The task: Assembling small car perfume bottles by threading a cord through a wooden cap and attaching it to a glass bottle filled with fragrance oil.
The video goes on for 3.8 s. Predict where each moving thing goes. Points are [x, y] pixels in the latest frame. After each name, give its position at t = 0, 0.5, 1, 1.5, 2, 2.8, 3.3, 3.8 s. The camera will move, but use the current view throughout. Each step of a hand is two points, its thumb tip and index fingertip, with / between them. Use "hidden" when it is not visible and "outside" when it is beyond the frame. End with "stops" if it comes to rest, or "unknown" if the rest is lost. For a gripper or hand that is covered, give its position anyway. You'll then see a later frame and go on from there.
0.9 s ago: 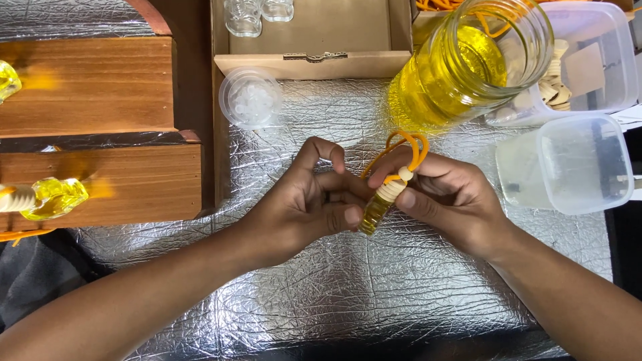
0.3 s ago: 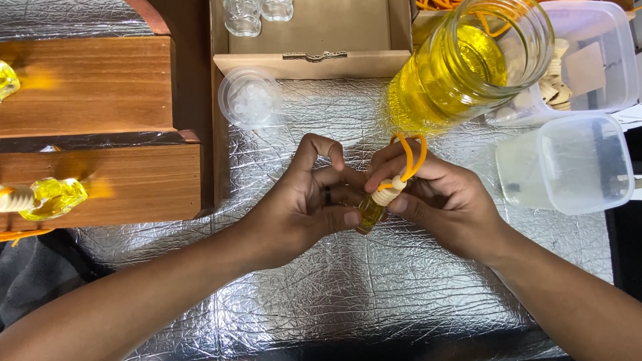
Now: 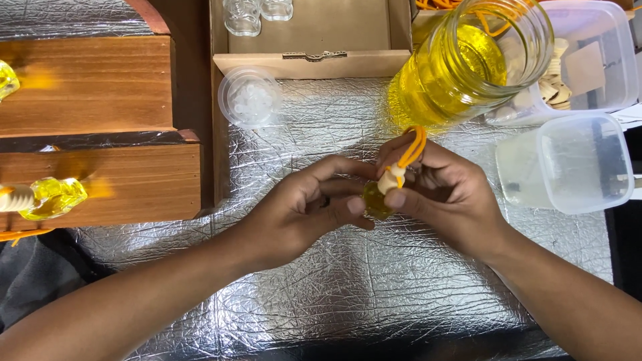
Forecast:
small yellow perfume bottle with wooden cap and orange cord: [382, 194] [377, 204] [375, 207] [374, 205] [373, 199] [371, 192] [372, 191] [374, 155]
left hand: [365, 211]/[378, 181] [375, 234]/[383, 222] [381, 234]/[383, 223] [380, 230]/[384, 217] [379, 228]/[381, 216] [373, 223]/[376, 205] [371, 233]/[359, 219] [381, 301]/[357, 282]
right hand: [385, 197]/[379, 175] [390, 194]/[365, 185] [387, 203]/[368, 195] [385, 200]/[368, 192] [385, 194]/[369, 189] [382, 194]/[371, 181] [384, 190]/[378, 173] [394, 162]/[388, 155]

